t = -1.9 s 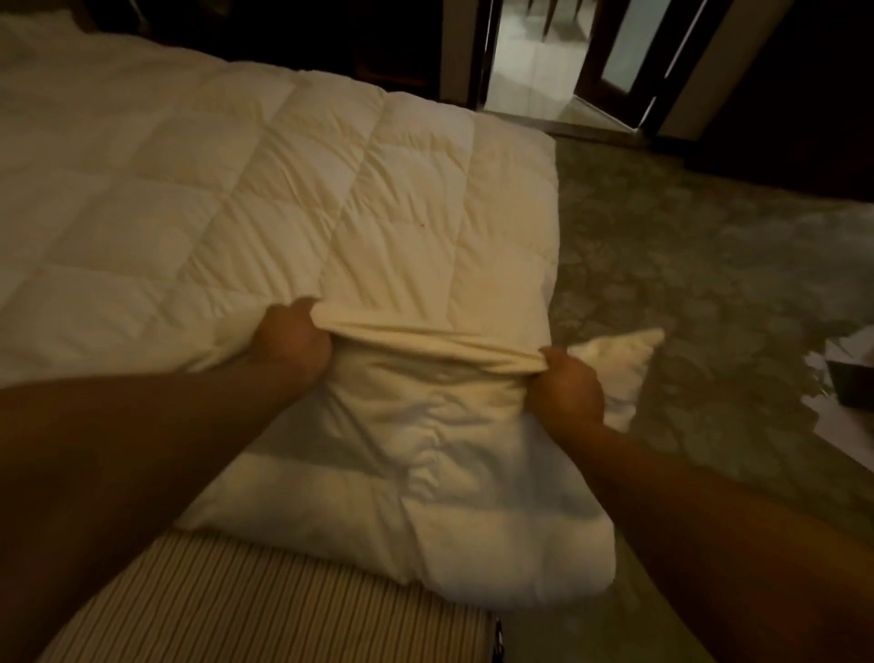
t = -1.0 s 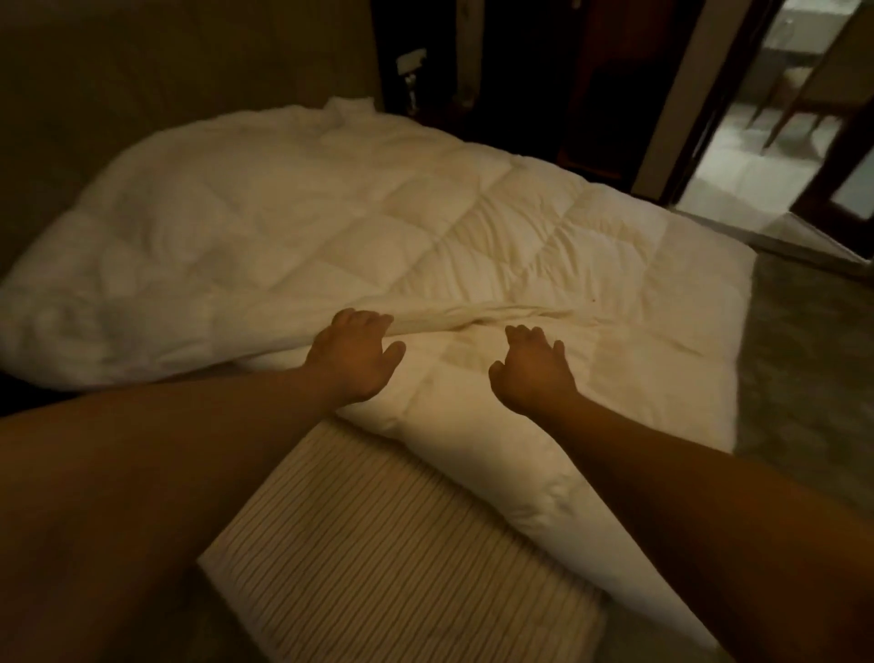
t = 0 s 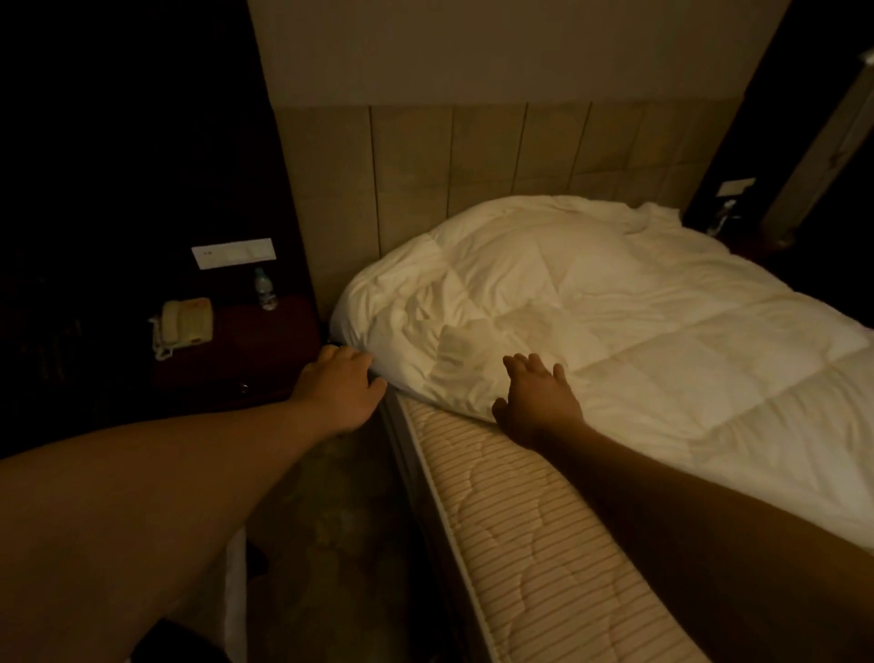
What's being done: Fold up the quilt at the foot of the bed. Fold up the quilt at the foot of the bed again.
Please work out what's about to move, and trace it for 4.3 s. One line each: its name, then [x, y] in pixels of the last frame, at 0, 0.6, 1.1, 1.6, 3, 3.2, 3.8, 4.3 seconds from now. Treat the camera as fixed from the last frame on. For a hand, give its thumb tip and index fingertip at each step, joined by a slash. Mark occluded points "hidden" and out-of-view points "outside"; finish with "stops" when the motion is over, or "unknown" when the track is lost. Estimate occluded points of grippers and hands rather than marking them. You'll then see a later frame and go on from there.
white quilt: [635, 335] [635, 335] [635, 335] [519, 366] [645, 330] [645, 339] stops
left hand: [386, 373]/[372, 349] [352, 299]/[348, 289] [354, 326]/[356, 325] [387, 360]/[396, 335] [514, 200]/[528, 187] [501, 205]/[508, 195] [554, 224]/[565, 223] [690, 278]/[719, 277]
right hand: [498, 395]/[507, 352] [438, 328]/[445, 304] [411, 353]/[422, 339] [440, 355]/[442, 353] [552, 233]/[568, 240] [545, 242]/[563, 246] [583, 248]/[605, 250] [719, 356]/[777, 363]

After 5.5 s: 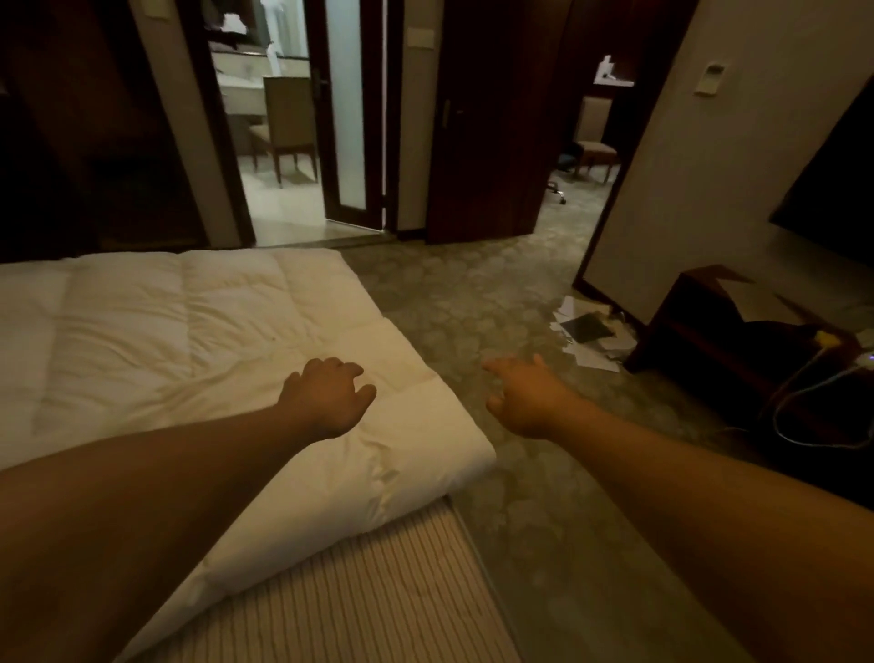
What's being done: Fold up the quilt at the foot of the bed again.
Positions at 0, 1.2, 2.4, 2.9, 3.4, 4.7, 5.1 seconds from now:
white quilt: [191, 369] [191, 369] [307, 342] [117, 346] stops
left hand: [378, 381]/[361, 365] [418, 292]/[394, 299] [396, 350]/[365, 349] [397, 294]/[377, 306] [344, 168]/[325, 169] [217, 134]/[210, 139] [203, 165]/[205, 174]
right hand: [490, 393]/[486, 358] [466, 249]/[449, 241] [367, 341]/[355, 337] [382, 285]/[367, 290] [331, 144]/[309, 136] [171, 112]/[146, 101] [141, 137]/[123, 131]

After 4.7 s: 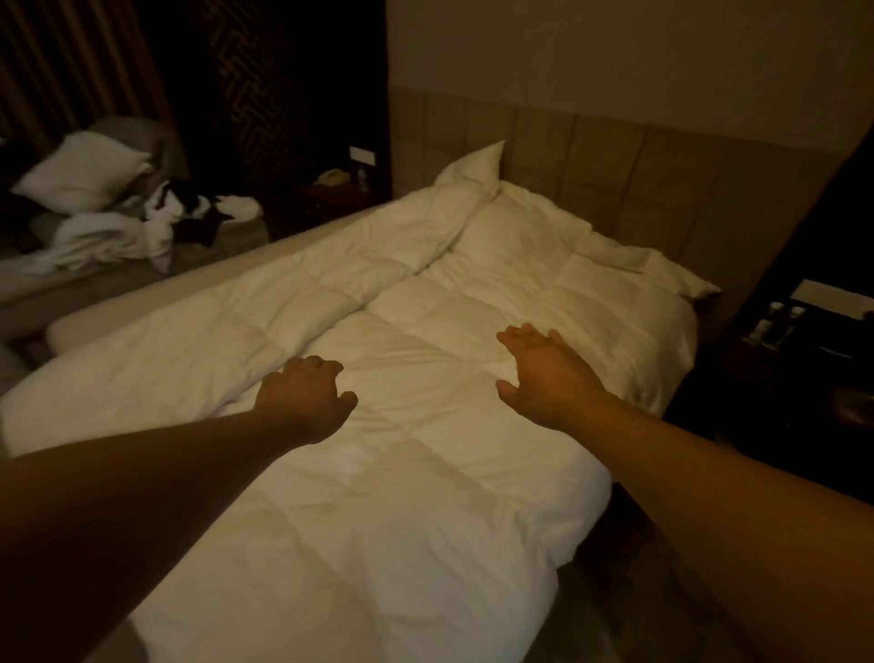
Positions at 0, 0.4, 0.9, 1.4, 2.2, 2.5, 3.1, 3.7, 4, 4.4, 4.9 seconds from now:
white quilt: [403, 349] [403, 349] [403, 349] [403, 349] [275, 374] [283, 377] [393, 300] [409, 307] [437, 280] [469, 243] [467, 242]
left hand: [354, 387]/[340, 357] [334, 351]/[316, 342] [341, 318]/[326, 313] [347, 324]/[333, 324] [239, 393]/[231, 392] [255, 416]/[245, 422] [383, 322]/[376, 320] [417, 329]/[412, 333] [432, 309]/[427, 318] [481, 253]/[474, 250] [480, 258]/[479, 259]
right hand: [497, 375]/[500, 323] [438, 316]/[427, 284] [417, 275]/[406, 260] [387, 286]/[376, 276] [305, 341]/[294, 333] [340, 360]/[334, 362] [423, 285]/[409, 275] [446, 287]/[439, 290] [474, 278]/[470, 283] [502, 219]/[493, 212] [493, 211]/[487, 210]

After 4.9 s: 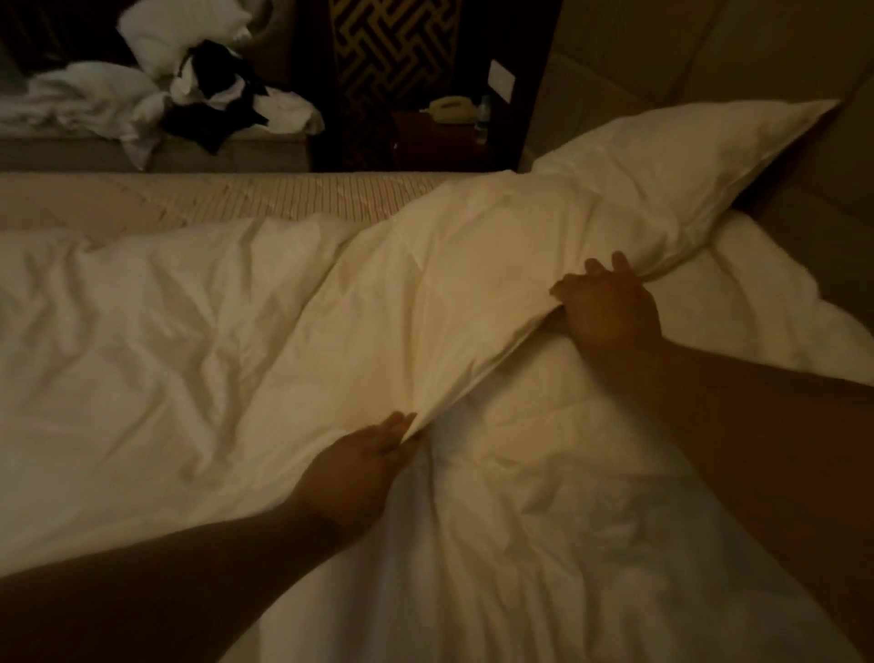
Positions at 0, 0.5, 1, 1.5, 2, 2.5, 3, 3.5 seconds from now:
white quilt: [396, 383] [509, 426] [542, 439] [491, 501] outside outside outside outside
left hand: [388, 474]/[412, 460] [448, 588]/[464, 517] [475, 540]/[516, 475] outside/[493, 586] outside unknown
right hand: [584, 305]/[572, 290] [716, 424]/[713, 411] outside [766, 567]/[782, 523] outside unknown

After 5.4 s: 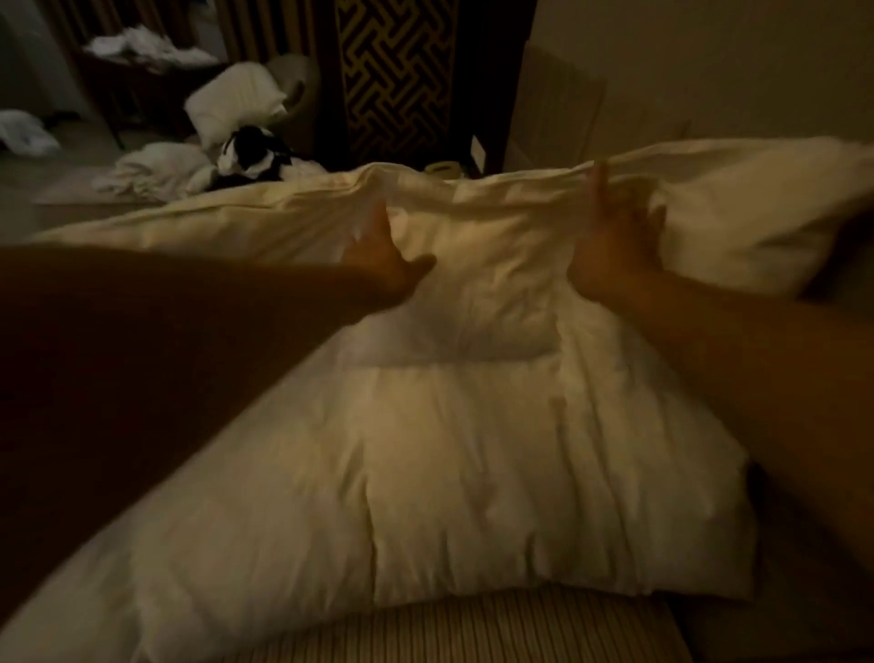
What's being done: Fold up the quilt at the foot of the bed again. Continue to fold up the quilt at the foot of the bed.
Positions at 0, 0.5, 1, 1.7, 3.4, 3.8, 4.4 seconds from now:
white quilt: [410, 396] [202, 468] [202, 468] outside hidden outside [222, 557]
left hand: [425, 277]/[387, 228] [105, 496]/[94, 464] unknown
right hand: [563, 271]/[590, 197] [349, 468]/[362, 412] outside outside unknown

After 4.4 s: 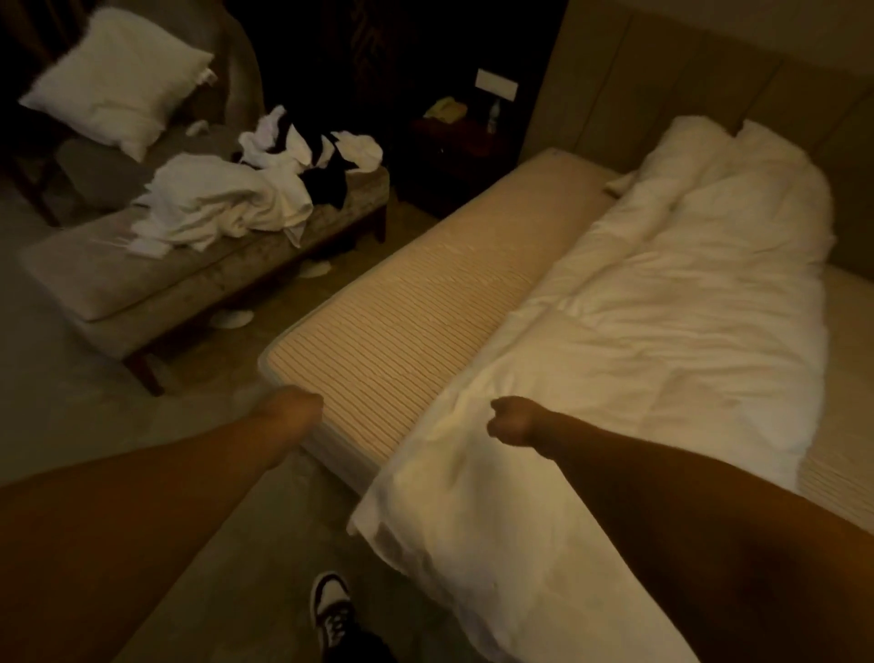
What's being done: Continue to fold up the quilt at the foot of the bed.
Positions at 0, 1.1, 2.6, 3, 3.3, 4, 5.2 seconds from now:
white quilt: [655, 349] [655, 349] [655, 349] [655, 349] [655, 349] [691, 170] [676, 166]
left hand: [315, 390]/[311, 397] [337, 64]/[348, 69] [588, 45]/[592, 51] [634, 72]/[636, 78] [664, 93]/[676, 95] [692, 145]/[687, 155] [659, 160]/[665, 169]
right hand: [486, 414]/[496, 393] [426, 127]/[460, 127] [605, 56]/[628, 50] [653, 86]/[672, 84] [677, 109]/[694, 108] [714, 163]/[727, 167] [627, 174]/[644, 181]

